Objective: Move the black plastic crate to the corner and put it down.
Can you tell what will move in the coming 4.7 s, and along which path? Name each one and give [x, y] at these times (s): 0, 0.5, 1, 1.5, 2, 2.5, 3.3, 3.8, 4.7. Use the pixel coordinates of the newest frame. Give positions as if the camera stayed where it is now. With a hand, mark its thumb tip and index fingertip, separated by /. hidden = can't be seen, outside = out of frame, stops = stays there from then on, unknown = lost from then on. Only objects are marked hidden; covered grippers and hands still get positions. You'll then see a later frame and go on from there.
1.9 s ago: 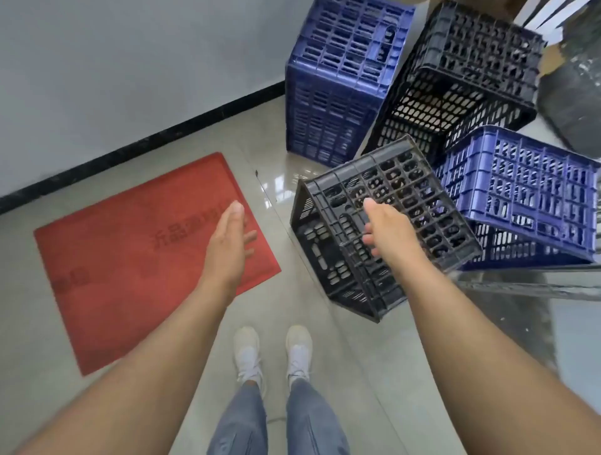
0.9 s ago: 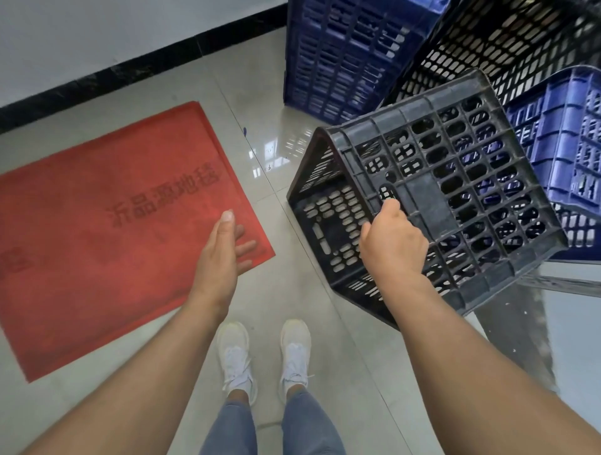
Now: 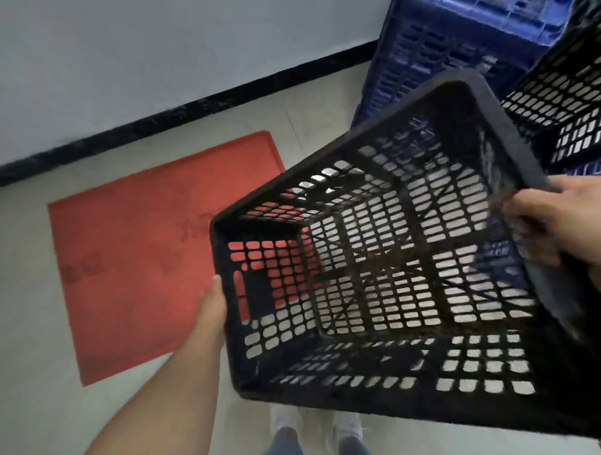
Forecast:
black plastic crate: [399, 263] [285, 299] [3, 389] outside outside outside outside outside outside
left hand: [214, 267]/[218, 286] [116, 343]/[119, 347] outside outside outside outside outside outside outside
right hand: [488, 201]/[494, 214] [398, 217]/[396, 229] [124, 195]/[129, 219] outside outside outside outside outside outside

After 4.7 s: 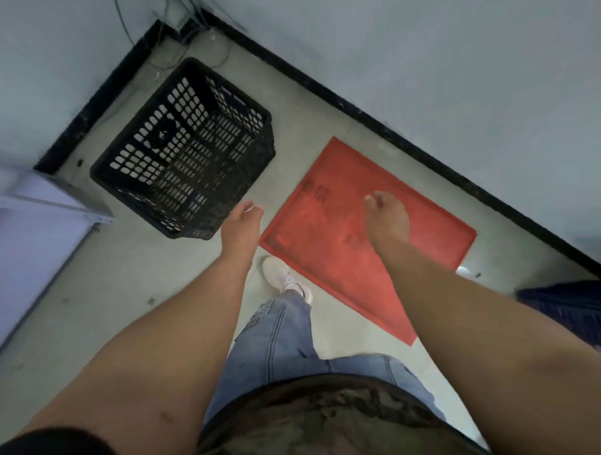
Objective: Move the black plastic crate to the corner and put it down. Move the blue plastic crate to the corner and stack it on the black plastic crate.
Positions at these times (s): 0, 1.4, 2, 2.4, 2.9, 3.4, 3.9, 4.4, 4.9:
blue plastic crate: hidden outside outside outside outside outside outside [544, 428] [424, 310]
left hand: [260, 207]/[256, 200] outside outside outside outside outside [557, 429]/[550, 412] [462, 333]/[456, 322] [365, 258]/[359, 256]
right hand: [370, 196]/[375, 193] outside outside outside outside outside outside outside [522, 338]/[517, 342]

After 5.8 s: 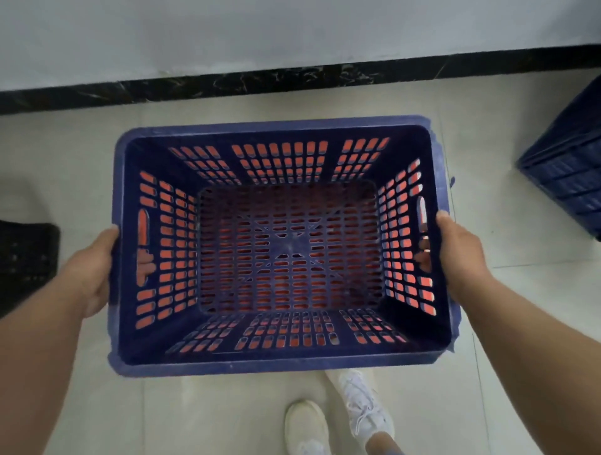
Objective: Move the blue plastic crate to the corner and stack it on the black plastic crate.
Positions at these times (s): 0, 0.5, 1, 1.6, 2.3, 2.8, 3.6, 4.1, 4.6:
blue plastic crate: [284, 246] [277, 248] [154, 339] hidden hidden hidden outside outside outside
left hand: [121, 227]/[149, 242] [107, 227]/[137, 244] outside unknown
right hand: [438, 213]/[416, 233] [446, 218]/[427, 229] [482, 133]/[448, 170] unknown

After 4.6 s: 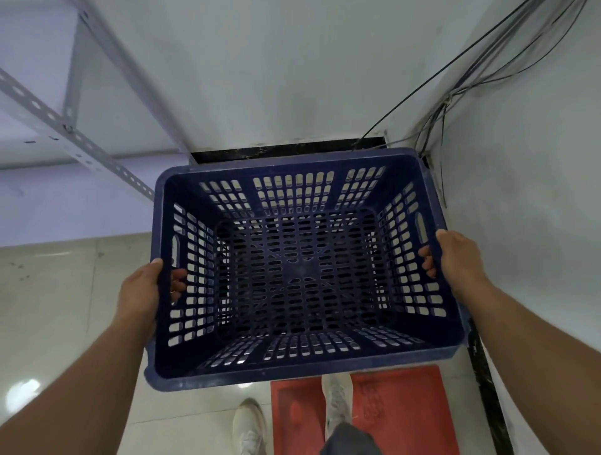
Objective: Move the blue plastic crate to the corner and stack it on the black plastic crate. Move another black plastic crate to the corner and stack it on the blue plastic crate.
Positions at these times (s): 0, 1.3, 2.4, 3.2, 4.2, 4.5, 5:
blue plastic crate: [302, 269] [299, 269] [289, 282] [289, 282] hidden hidden hidden
left hand: [161, 259]/[180, 267] [150, 257]/[159, 268] outside unknown
right hand: [438, 232]/[424, 236] [439, 227]/[431, 242] outside unknown

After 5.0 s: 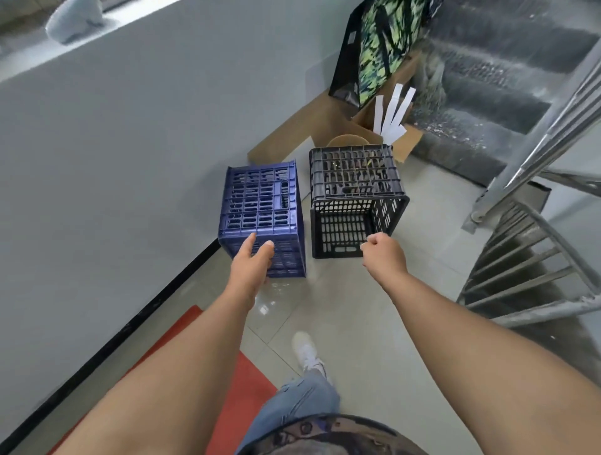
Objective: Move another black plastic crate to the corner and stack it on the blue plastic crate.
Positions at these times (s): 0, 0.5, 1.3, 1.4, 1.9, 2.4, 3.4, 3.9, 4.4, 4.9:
black plastic crate with chipped rim: [355, 197] [355, 197] [355, 197] [355, 197] [354, 194] [366, 202] [358, 286] [300, 333] [171, 444] [169, 431]
left hand: [270, 242]/[252, 231] [280, 199]/[271, 181] [317, 178]/[318, 180] [319, 179]/[321, 182] [314, 196]/[312, 203] [306, 209]/[304, 216] [237, 338]/[243, 335] [156, 429]/[163, 419] outside outside
right hand: [364, 244]/[361, 242] [360, 190]/[355, 186] [361, 185]/[351, 176] [357, 186]/[347, 179] [347, 196]/[351, 193] [350, 210]/[352, 207] [313, 305]/[322, 298] [230, 349]/[244, 342] [110, 405]/[116, 419] [148, 378]/[150, 394]

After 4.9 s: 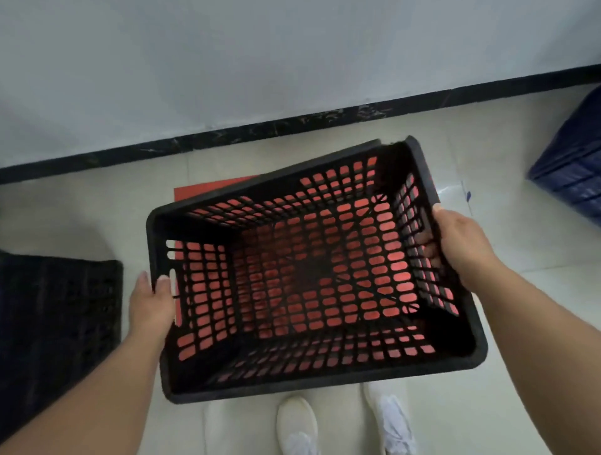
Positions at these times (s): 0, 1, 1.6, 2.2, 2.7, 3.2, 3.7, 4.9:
black plastic crate with chipped rim: [315, 272] [312, 270] [313, 270] [232, 387] hidden hidden hidden hidden
left hand: [160, 273]/[145, 270] [178, 259]/[199, 267] [173, 261]/[194, 274] outside unknown
right hand: [436, 204]/[419, 232] [443, 225]/[424, 242] [445, 225]/[431, 241] [499, 206]/[477, 245] unknown

